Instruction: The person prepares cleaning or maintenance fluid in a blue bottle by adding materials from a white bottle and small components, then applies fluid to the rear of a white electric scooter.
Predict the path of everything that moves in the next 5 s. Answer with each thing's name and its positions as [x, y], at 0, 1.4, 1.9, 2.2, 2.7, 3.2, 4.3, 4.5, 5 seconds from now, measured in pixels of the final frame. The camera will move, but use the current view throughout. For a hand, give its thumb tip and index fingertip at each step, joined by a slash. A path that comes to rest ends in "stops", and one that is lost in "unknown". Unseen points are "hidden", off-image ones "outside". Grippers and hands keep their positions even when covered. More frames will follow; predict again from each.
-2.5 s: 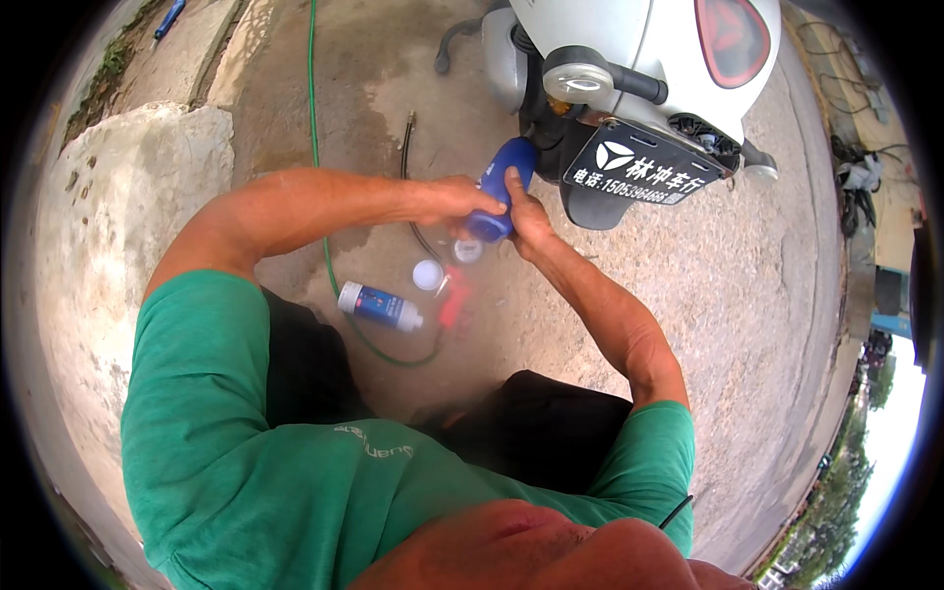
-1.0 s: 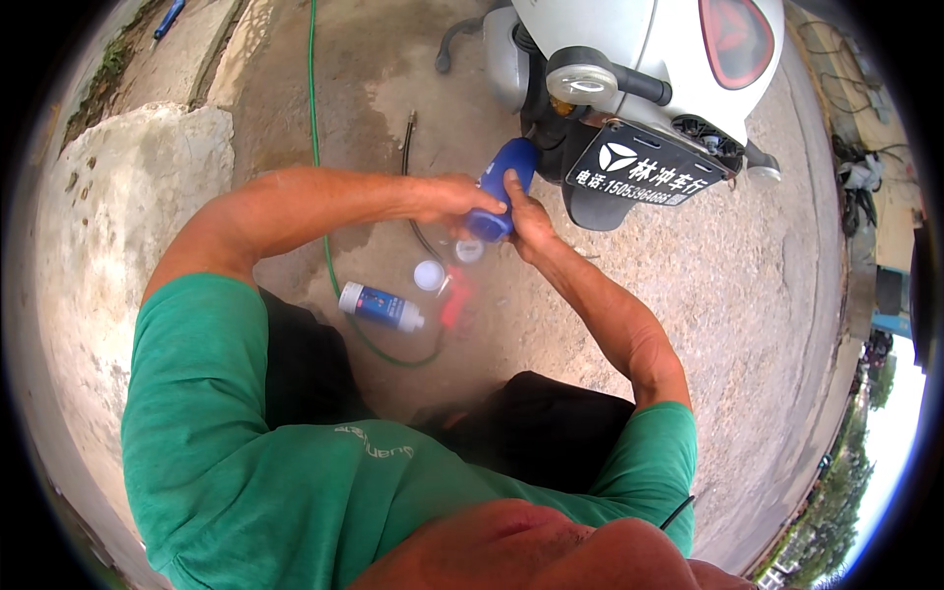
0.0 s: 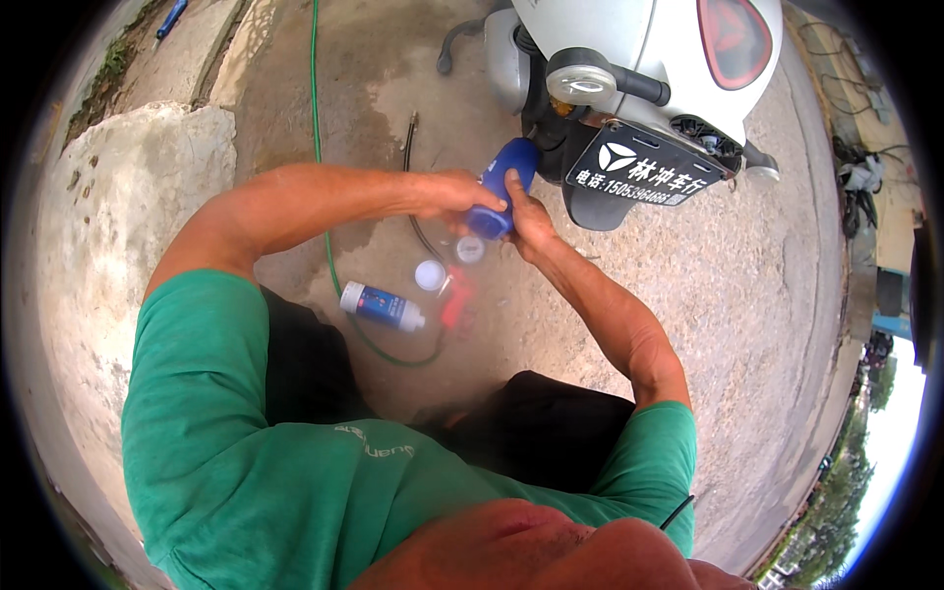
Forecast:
right hand: [511, 172]/[491, 196] [505, 174]/[490, 191] [503, 172]/[491, 192] [505, 174]/[487, 198] [499, 180]/[491, 211] [531, 166]/[492, 180] [518, 167]/[483, 186] [516, 165]/[486, 184] [511, 164]/[492, 185]

